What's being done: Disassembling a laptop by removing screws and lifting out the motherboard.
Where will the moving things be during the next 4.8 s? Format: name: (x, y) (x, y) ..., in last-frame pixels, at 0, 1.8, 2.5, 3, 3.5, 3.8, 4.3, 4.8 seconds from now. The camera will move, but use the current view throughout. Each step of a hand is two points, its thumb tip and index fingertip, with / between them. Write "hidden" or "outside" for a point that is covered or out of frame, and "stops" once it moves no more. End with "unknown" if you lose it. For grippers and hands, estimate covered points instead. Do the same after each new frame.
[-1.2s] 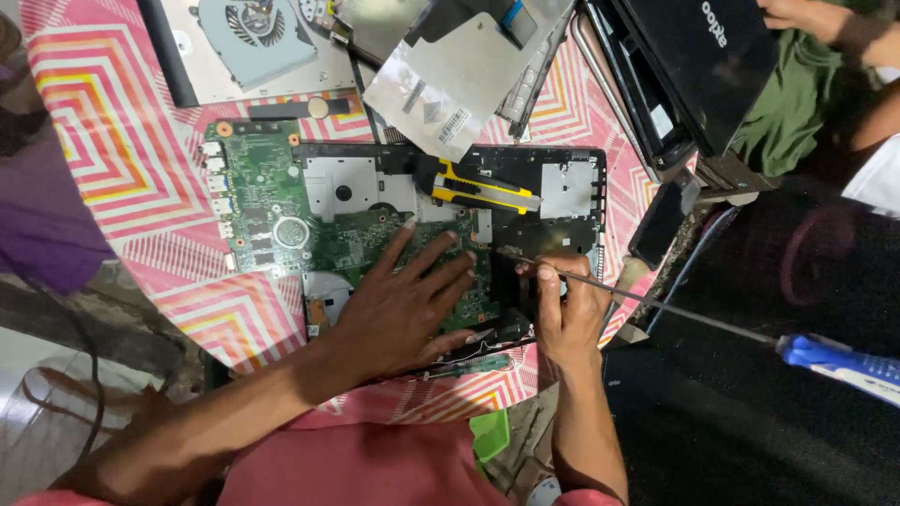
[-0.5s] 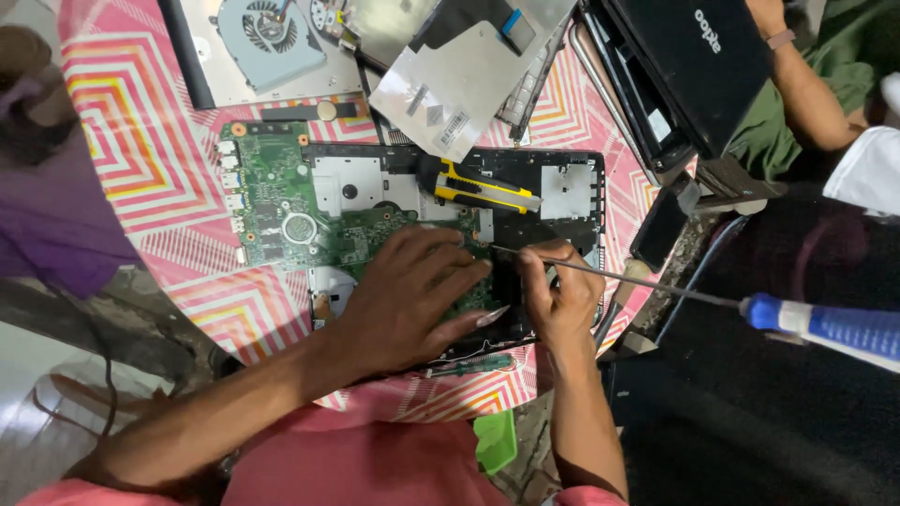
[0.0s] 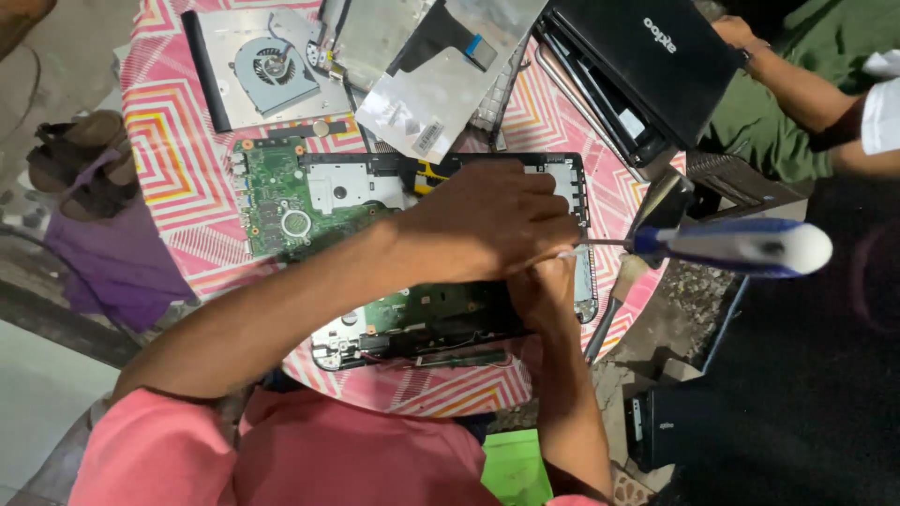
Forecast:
long screwdriver with blue and white handle: (654, 243) hidden (648, 291) (639, 314) (621, 261) (591, 258) (597, 261) (593, 265)
left hand: (572, 249)/(549, 242) (410, 305)/(407, 274) (415, 297)/(413, 246) (426, 274)/(428, 223) (411, 276)/(414, 236) (393, 280)/(402, 257) (400, 283)/(411, 281) (409, 289)/(414, 284)

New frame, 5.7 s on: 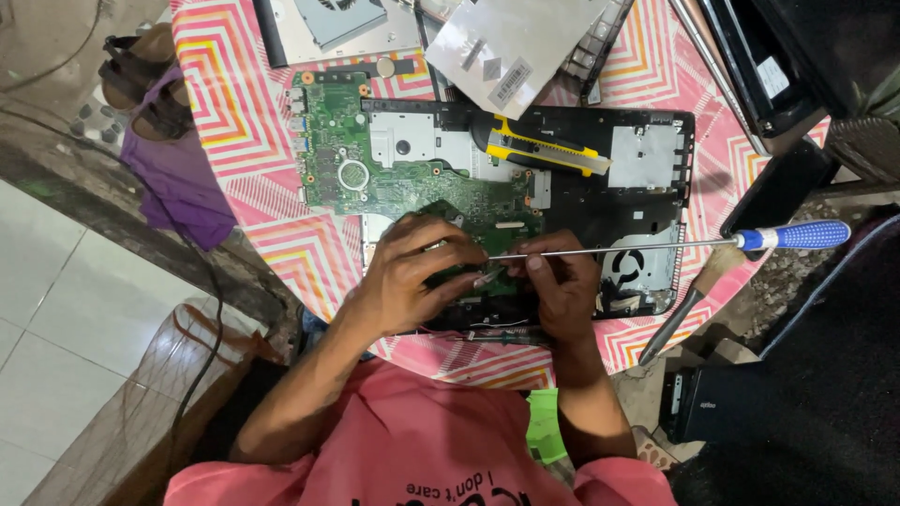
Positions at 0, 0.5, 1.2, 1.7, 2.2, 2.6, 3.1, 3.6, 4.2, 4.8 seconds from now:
long screwdriver with blue and white handle: (675, 243) (677, 247) (682, 253) (697, 300) (691, 343) (691, 342) (835, 289) (790, 259) (789, 256) (754, 184)
left hand: (484, 277)/(481, 265) (480, 277)/(475, 273) (450, 248)/(450, 238) (439, 259)/(432, 275) (429, 241)/(432, 266) (438, 241)/(437, 269) (494, 278)/(492, 231) (494, 279)/(491, 237) (496, 279)/(492, 237) (686, 217)/(670, 185)
right hand: (532, 253)/(523, 253) (530, 261)/(519, 259) (531, 258)/(523, 257) (531, 276)/(520, 274) (510, 284)/(501, 277) (519, 284)/(508, 279) (614, 232)/(604, 228) (589, 208)/(579, 211) (583, 206)/(575, 208) (574, 191)/(593, 218)

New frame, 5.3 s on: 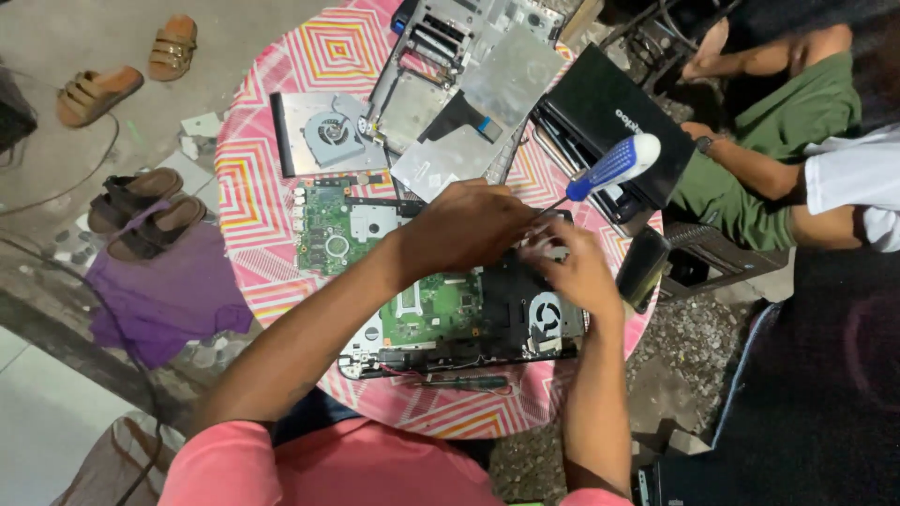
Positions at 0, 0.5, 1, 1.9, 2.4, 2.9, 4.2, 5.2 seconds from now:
long screwdriver with blue and white handle: (570, 195) (580, 226) (575, 220) (607, 241) (667, 297) (620, 307) (606, 332) (602, 363)
left hand: (523, 239)/(506, 241) (527, 251)/(512, 243) (451, 295)/(453, 265) (435, 323)/(429, 296) (468, 323)/(467, 296) (467, 306)/(466, 310) (414, 292)/(398, 282) (398, 285)/(392, 271)
right hand: (531, 247)/(536, 236) (633, 198)/(660, 171) (661, 206)/(682, 187) (524, 240)/(518, 244) (534, 299)/(514, 304) (520, 307)/(500, 312) (483, 324)/(468, 324) (476, 320)/(463, 314)

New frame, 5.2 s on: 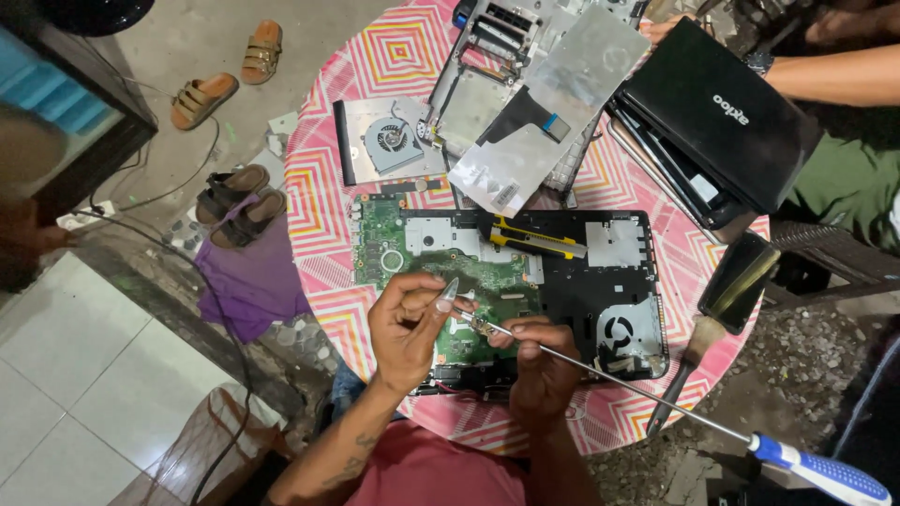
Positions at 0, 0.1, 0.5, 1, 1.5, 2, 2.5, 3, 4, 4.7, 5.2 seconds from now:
long screwdriver with blue and white handle: (678, 409) (675, 407) (679, 406) (750, 313) (710, 267) (694, 247) (699, 255) (732, 206) (682, 342) (670, 328) (651, 336)
left hand: (449, 300)/(443, 284) (448, 301)/(442, 285) (456, 313)/(455, 292) (506, 350)/(510, 302) (497, 334)/(499, 289) (494, 339)/(498, 292) (500, 346)/(502, 296) (492, 271)/(496, 248) (476, 293)/(474, 303) (507, 302)/(509, 301) (498, 318)/(497, 314)
right hand: (530, 344)/(517, 334) (527, 345)/(514, 335) (533, 347)/(521, 341) (586, 271)/(576, 274) (567, 251)/(562, 259) (548, 238)/(550, 249) (538, 239)/(562, 271) (563, 234)/(582, 283) (580, 313)/(552, 317) (565, 308)/(544, 322) (554, 312)/(530, 324)

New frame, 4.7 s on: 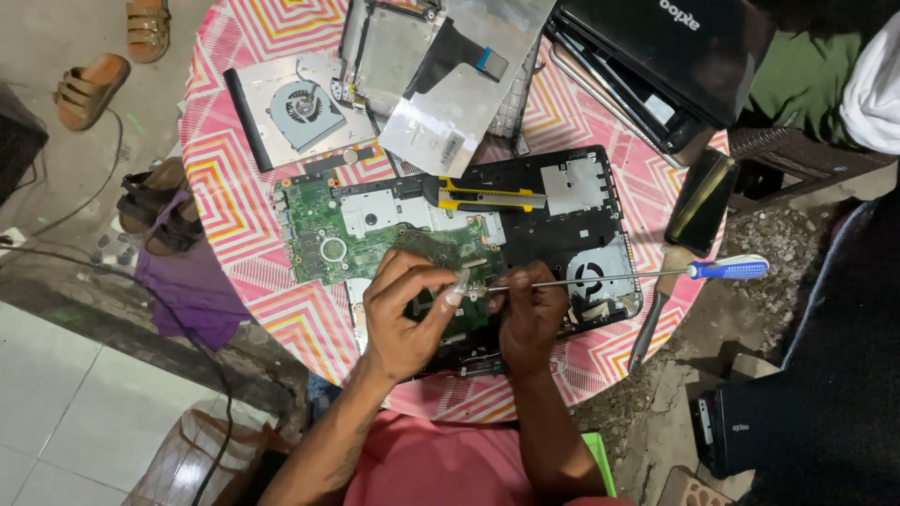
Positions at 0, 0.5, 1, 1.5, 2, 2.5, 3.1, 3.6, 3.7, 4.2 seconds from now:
long screwdriver with blue and white handle: (633, 275) (614, 286) (607, 286) (613, 316) (579, 277) (645, 310) (665, 313) (667, 313) (664, 302) (637, 287)
left hand: (455, 285)/(458, 282) (451, 300)/(450, 294) (455, 308)/(445, 300) (438, 296)/(432, 294) (447, 292)/(444, 290) (512, 294)/(506, 289) (585, 339)/(572, 330) (545, 371)/(537, 358) (534, 377)/(524, 359) (493, 365)/(483, 352)
right hand: (523, 273)/(504, 291) (512, 279)/(491, 294) (513, 283)/(493, 294) (502, 292)/(479, 297) (490, 271)/(472, 271) (536, 282)/(521, 277) (573, 307)/(558, 308) (562, 310)/(547, 312) (556, 305)/(542, 308) (534, 312)/(516, 316)

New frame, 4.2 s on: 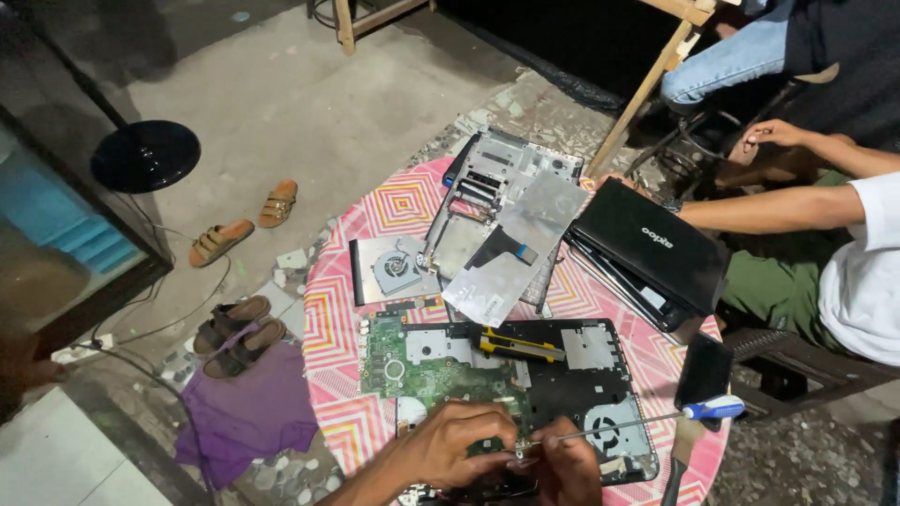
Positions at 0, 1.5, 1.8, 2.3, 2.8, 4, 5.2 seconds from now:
long screwdriver with blue and white handle: (636, 423) outside outside (723, 415) (689, 369) (698, 422) (716, 452)
left hand: (514, 454)/(507, 447) (484, 398)/(488, 405) (493, 406)/(493, 415) (504, 434)/(502, 385) (503, 433)/(499, 385) (485, 390)/(490, 373) (490, 397)/(507, 417)
right hand: (550, 436)/(535, 442) (545, 445)/(537, 440) (547, 446)/(540, 440) (560, 380)/(556, 385) (544, 360)/(542, 367) (545, 395)/(534, 400) (558, 417)/(546, 419)

